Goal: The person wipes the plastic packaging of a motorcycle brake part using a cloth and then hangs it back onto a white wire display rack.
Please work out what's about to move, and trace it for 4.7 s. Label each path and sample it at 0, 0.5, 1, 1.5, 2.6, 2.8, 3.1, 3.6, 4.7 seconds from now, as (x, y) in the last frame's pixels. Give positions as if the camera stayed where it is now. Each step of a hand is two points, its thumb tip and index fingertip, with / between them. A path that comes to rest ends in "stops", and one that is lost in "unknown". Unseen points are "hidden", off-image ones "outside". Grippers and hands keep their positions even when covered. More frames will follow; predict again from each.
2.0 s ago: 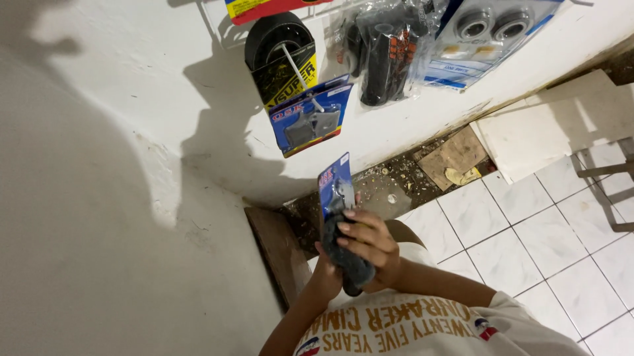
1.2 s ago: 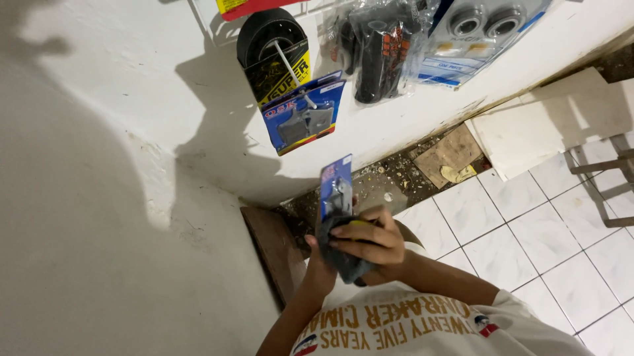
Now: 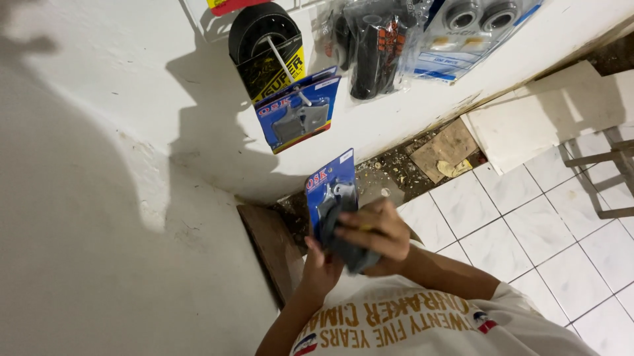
blue OSK brake pad package: (331, 199) (328, 199) (340, 207) (344, 204) (337, 211) (343, 211) (337, 209) (340, 207) (319, 201)
dark grey cloth: (346, 239) (339, 245) (364, 215) (353, 234) (373, 228) (387, 205) (370, 216) (370, 204) (368, 241)
left hand: (307, 239)/(340, 212) (296, 236)/(340, 213) (319, 242)/(335, 208) (316, 248)/(332, 212) (321, 236)/(331, 216) (335, 239)/(335, 222) (295, 234)/(332, 206) (301, 230)/(336, 206) (286, 221)/(317, 196)
right hand: (342, 249)/(344, 225) (351, 257)/(341, 233) (370, 245)/(359, 205) (369, 258)/(352, 219) (385, 248)/(370, 209) (388, 216)/(382, 184) (380, 237)/(369, 197) (372, 225)/(364, 189) (374, 256)/(362, 234)

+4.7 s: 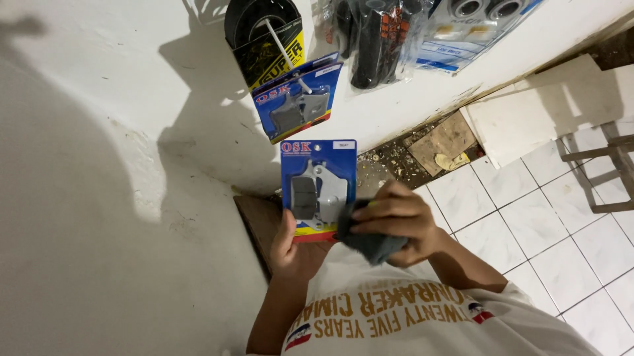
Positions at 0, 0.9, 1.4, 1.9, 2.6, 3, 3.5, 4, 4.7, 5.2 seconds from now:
blue OSK brake pad package: (318, 192) (325, 191) (335, 192) (333, 194) (341, 191) (344, 197) (346, 197) (342, 198) (330, 197) (326, 194)
dark grey cloth: (368, 233) (362, 233) (352, 247) (350, 247) (353, 229) (351, 220) (356, 219) (347, 226) (349, 229) (336, 248)
left hand: (285, 212)/(317, 187) (301, 220)/(323, 196) (305, 224)/(323, 191) (302, 226)/(323, 186) (316, 235)/(336, 195) (297, 240)/(328, 192) (308, 252)/(331, 197) (305, 245)/(325, 195) (301, 234)/(338, 205) (288, 223)/(328, 191)
right hand: (373, 248)/(362, 226) (365, 250)/(356, 231) (354, 257)/(342, 244) (353, 255)/(340, 242) (355, 251)/(347, 227) (349, 251)/(342, 222) (354, 250)/(349, 208) (354, 254)/(344, 216) (355, 256)/(348, 222) (339, 259)/(326, 246)

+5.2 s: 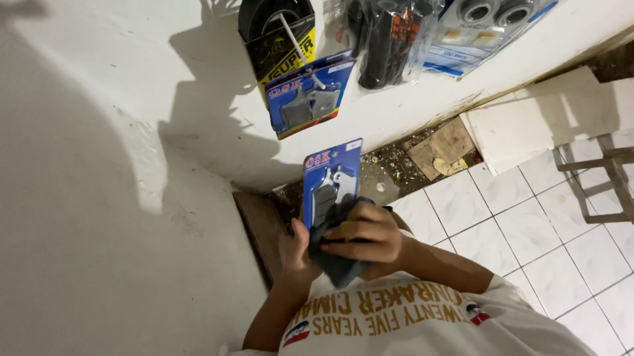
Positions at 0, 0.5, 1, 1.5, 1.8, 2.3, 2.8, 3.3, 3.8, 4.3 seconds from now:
blue OSK brake pad package: (330, 194) (324, 188) (314, 190) (316, 191) (316, 190) (321, 186) (310, 188) (324, 197) (331, 203) (334, 197)
dark grey cloth: (339, 247) (340, 248) (347, 237) (345, 241) (343, 245) (345, 246) (356, 236) (373, 220) (384, 203) (364, 215)
left hand: (292, 221)/(332, 191) (293, 225)/(331, 197) (298, 231)/(323, 208) (293, 231)/(324, 202) (290, 232)/(319, 200) (303, 223)/(303, 185) (286, 224)/(293, 186) (292, 221)/(305, 196) (303, 223)/(311, 204) (315, 224)/(315, 203)
right hand: (342, 258)/(329, 244) (340, 254)/(334, 237) (346, 251)/(334, 227) (350, 253)/(334, 232) (347, 260)/(333, 235) (344, 248)/(336, 232) (351, 246)/(349, 224) (359, 236)/(364, 208) (374, 226)/(378, 191) (354, 229)/(360, 202)

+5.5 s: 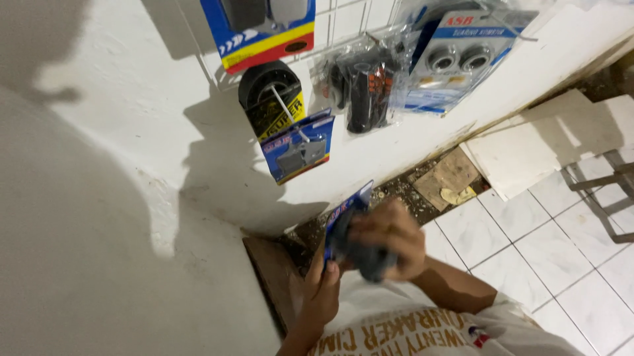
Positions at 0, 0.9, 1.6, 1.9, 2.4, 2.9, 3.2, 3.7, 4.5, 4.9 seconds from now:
dark grey cloth: (362, 244) (355, 248) (359, 233) (354, 246) (365, 232) (357, 260) (367, 235) (364, 266) (378, 266) (383, 256)
left hand: (331, 261)/(333, 232) (343, 260)/(330, 229) (342, 260)/(331, 230) (341, 262)/(327, 230) (343, 262)/(332, 231) (342, 268)/(323, 234) stops
right hand: (359, 268)/(356, 237) (356, 272)/(347, 244) (355, 263)/(347, 233) (368, 266)/(350, 240) (369, 255)/(358, 222) (358, 276)/(351, 251) (365, 263)/(358, 227) (366, 280)/(355, 258) (381, 278)/(370, 254) (387, 272)/(376, 246)

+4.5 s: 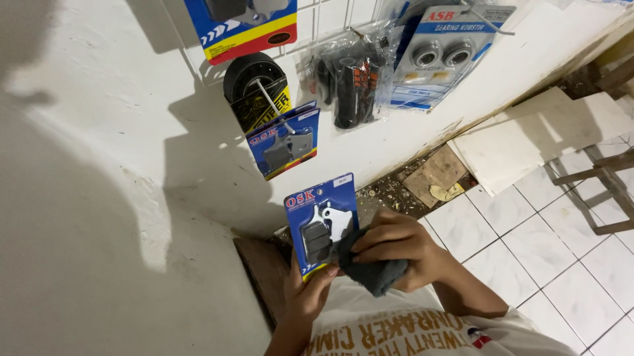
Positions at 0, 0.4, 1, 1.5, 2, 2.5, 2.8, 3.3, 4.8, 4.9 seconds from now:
blue OSK brake pad package: (324, 226) (324, 230) (325, 226) (336, 231) (340, 230) (344, 231) (344, 228) (344, 225) (335, 226) (339, 230)
dark grey cloth: (369, 264) (375, 254) (366, 247) (367, 232) (363, 227) (362, 240) (359, 240) (351, 247) (353, 237) (364, 225)
left hand: (331, 269)/(317, 232) (332, 273)/(320, 235) (335, 272)/(324, 237) (341, 272)/(335, 235) (347, 273)/(343, 236) (352, 274)/(343, 232) (347, 269)/(332, 227) (345, 269)/(337, 230) (337, 271)/(322, 232) (341, 269)/(327, 229)
right hand: (374, 276)/(362, 252) (379, 269)/(367, 244) (371, 270)/(359, 243) (371, 263)/(357, 225) (360, 249)/(354, 218) (365, 272)/(351, 237) (367, 271)/(346, 236) (353, 266)/(341, 242) (356, 263)/(346, 231) (365, 248)/(354, 211)

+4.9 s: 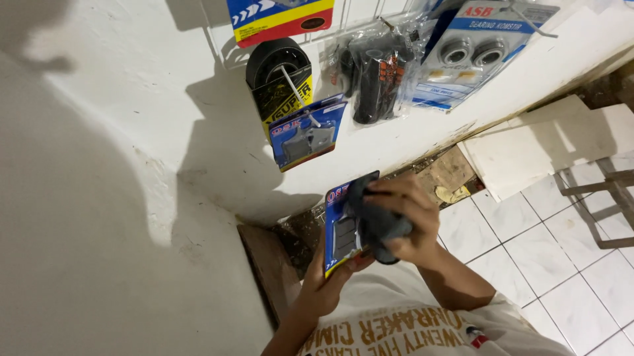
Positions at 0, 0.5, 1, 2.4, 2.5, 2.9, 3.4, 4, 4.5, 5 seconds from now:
blue OSK brake pad package: (349, 223) (343, 221) (334, 216) (341, 221) (345, 224) (352, 214) (350, 216) (352, 207) (345, 209) (336, 208)
dark grey cloth: (378, 220) (364, 243) (353, 264) (372, 234) (376, 233) (383, 221) (380, 226) (386, 217) (369, 228) (359, 245)
left hand: (348, 262)/(337, 221) (344, 264)/(329, 223) (338, 265)/(319, 225) (341, 259)/(328, 215) (344, 264)/(328, 216) outside/(278, 315) (313, 328)/(282, 286) (306, 257)/(287, 219) (341, 258)/(345, 246) (330, 257)/(329, 242)
right hand: (378, 243)/(369, 205) (368, 269)/(356, 240) (360, 279)/(347, 255) (367, 238)/(364, 220) (369, 237)/(369, 218) (371, 222)/(376, 206) (368, 224)/(372, 210) (373, 215)/(379, 198) (368, 250)/(361, 219) (369, 274)/(353, 237)

